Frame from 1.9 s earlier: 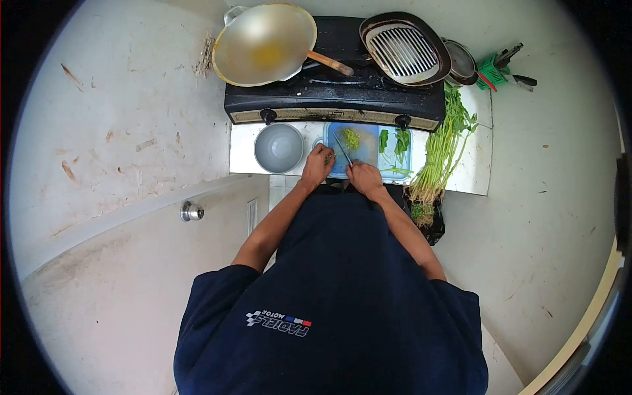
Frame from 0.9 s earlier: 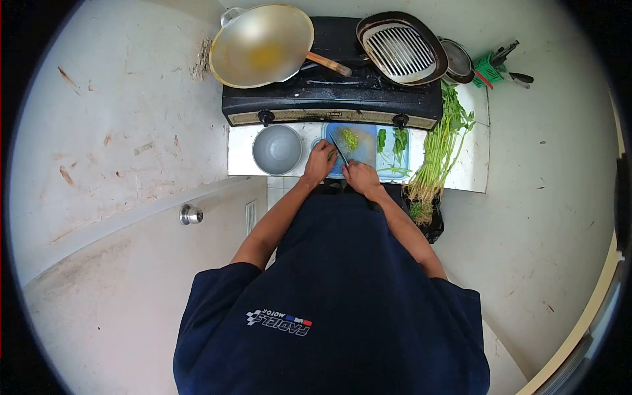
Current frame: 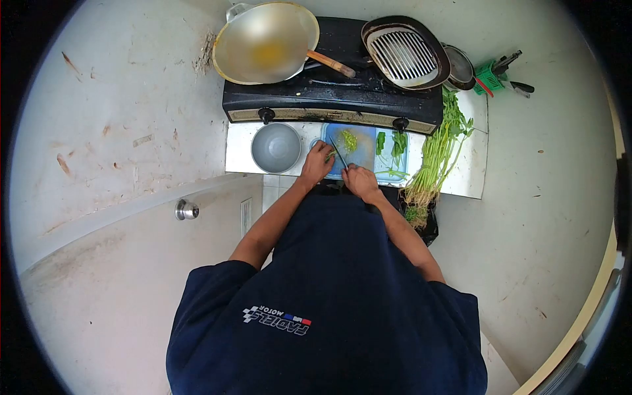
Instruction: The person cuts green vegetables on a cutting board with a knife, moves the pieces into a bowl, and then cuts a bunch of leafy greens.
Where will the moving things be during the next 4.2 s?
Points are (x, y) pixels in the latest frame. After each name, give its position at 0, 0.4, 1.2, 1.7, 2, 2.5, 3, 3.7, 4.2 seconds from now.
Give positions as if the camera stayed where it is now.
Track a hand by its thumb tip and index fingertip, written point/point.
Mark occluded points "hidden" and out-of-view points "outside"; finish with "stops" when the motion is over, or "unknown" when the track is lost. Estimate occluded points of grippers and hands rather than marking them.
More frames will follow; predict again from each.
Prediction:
kitchen knife: (342, 159) (345, 159) (339, 158) (339, 157) (339, 159) (343, 159) (338, 159) (347, 171) (350, 174)
right hand: (343, 171)/(352, 173) (346, 170)/(354, 173) (341, 170)/(350, 170) (340, 169)/(349, 170) (340, 171)/(349, 174) (344, 172)/(353, 173) (340, 170)/(348, 171) (351, 184)/(357, 186) (353, 188)/(361, 190)

